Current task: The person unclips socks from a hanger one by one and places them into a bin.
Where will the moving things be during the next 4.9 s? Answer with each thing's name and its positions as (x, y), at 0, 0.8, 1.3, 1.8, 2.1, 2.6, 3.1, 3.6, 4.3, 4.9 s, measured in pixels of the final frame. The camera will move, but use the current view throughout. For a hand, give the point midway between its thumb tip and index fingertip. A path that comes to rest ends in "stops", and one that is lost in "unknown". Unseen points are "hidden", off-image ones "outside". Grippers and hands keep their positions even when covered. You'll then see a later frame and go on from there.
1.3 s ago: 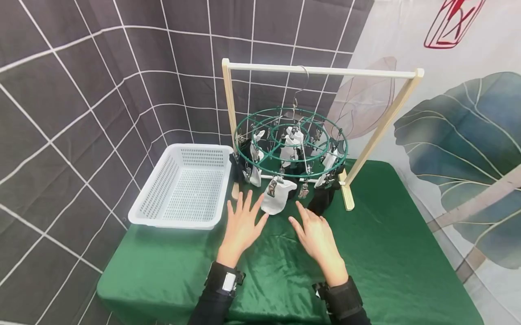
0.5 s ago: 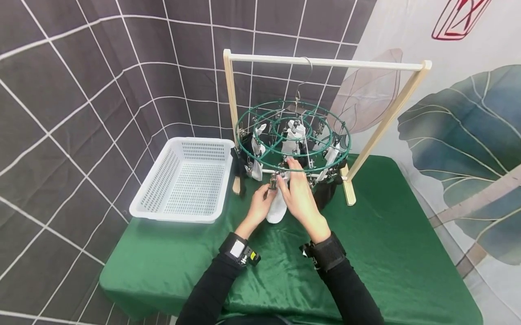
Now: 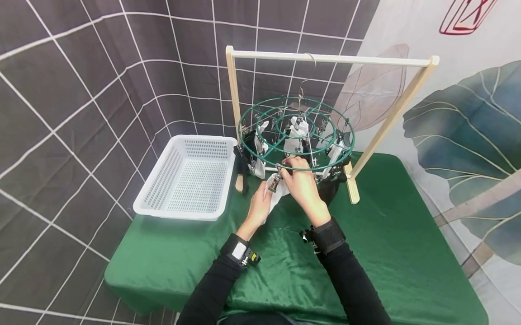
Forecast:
white sock: (275, 191) (269, 191) (224, 169) (206, 175) (205, 179) (209, 179) (206, 183) (204, 184) (200, 186) (200, 186)
left hand: (274, 186) (265, 190) (221, 164) (205, 169) (205, 175) (205, 179) (210, 174) (251, 137) (287, 160) (272, 152)
right hand: (286, 165) (288, 165) (286, 165) (286, 164) (285, 165) (285, 166) (286, 166) (286, 166) (296, 180) (321, 179)

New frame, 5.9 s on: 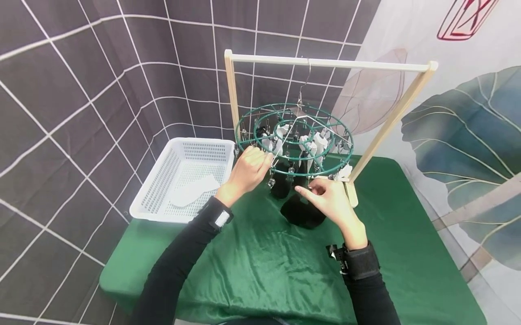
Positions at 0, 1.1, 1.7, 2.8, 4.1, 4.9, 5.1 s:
black sock: (296, 210) (285, 211) (278, 221) (211, 178) (203, 191) (197, 191) (197, 191)
left hand: (270, 162) (295, 200) (292, 204) (226, 167) (210, 169) (267, 161) (267, 160)

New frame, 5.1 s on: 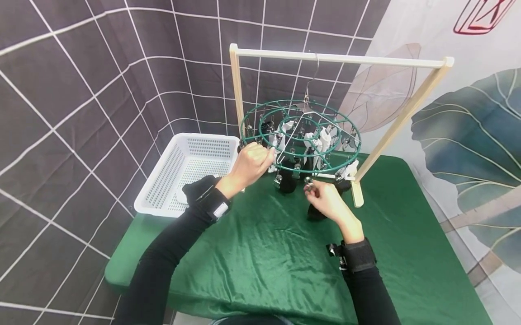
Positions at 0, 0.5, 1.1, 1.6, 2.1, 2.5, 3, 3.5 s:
black sock: (286, 181) (286, 181) (280, 188) (282, 187) (280, 188) (271, 193) (269, 194) (261, 197)
left hand: (271, 158) (270, 156) (267, 151) (257, 175) (282, 177) (279, 177) (279, 180) (269, 191)
right hand: (309, 190) (291, 153) (294, 156) (293, 157) (295, 157) (296, 158) stops

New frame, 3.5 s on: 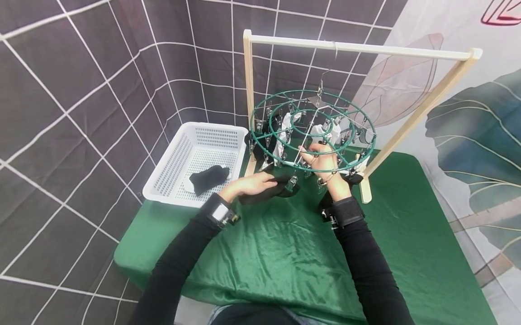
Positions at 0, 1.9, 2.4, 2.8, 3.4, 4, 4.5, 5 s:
black sock: (270, 190) (215, 177) (209, 174) stops
black sock: (326, 202) (326, 202) (326, 202) (326, 202) (326, 202) (326, 199) (323, 205) (307, 204)
left hand: (278, 185) (215, 171) (219, 154) (255, 129) (295, 159) (286, 151) (278, 143) (303, 155)
right hand: (310, 153) (312, 155) (310, 155) (308, 154) (309, 157) (348, 184) (340, 187) (329, 187)

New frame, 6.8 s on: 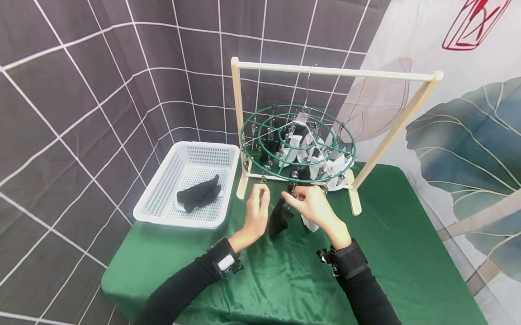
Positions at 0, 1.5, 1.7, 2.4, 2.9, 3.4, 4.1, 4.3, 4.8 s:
black sock: (279, 218) (235, 201) (208, 187) (209, 191) (211, 192) (208, 195) (202, 191) stops
left hand: (273, 191) (251, 192) (228, 166) (210, 187) (213, 182) (213, 180) (272, 158) (282, 171) (269, 163)
right hand: (297, 200) (309, 196) (308, 197) (305, 200) (307, 199) (304, 198) (301, 201) (298, 202) (325, 191)

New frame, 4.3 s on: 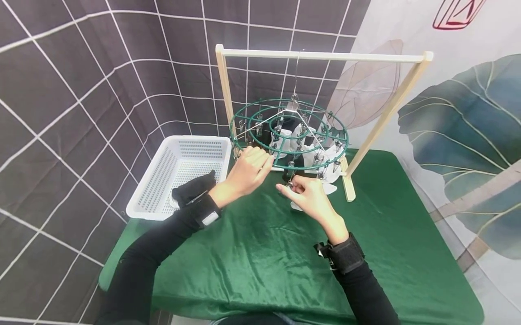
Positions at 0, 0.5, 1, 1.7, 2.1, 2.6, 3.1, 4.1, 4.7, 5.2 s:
white sock: (297, 205) (297, 205) (283, 208) (280, 209) (276, 208) (277, 206) (277, 203) (272, 203) (238, 181) (207, 166)
left hand: (273, 162) (260, 155) (262, 149) (269, 162) (267, 161) (255, 158) (270, 184) (274, 198) (244, 173) (215, 153)
right hand: (291, 193) (318, 180) (296, 193) (300, 190) (293, 191) (292, 190) (292, 189) (295, 188) (301, 189) (301, 190)

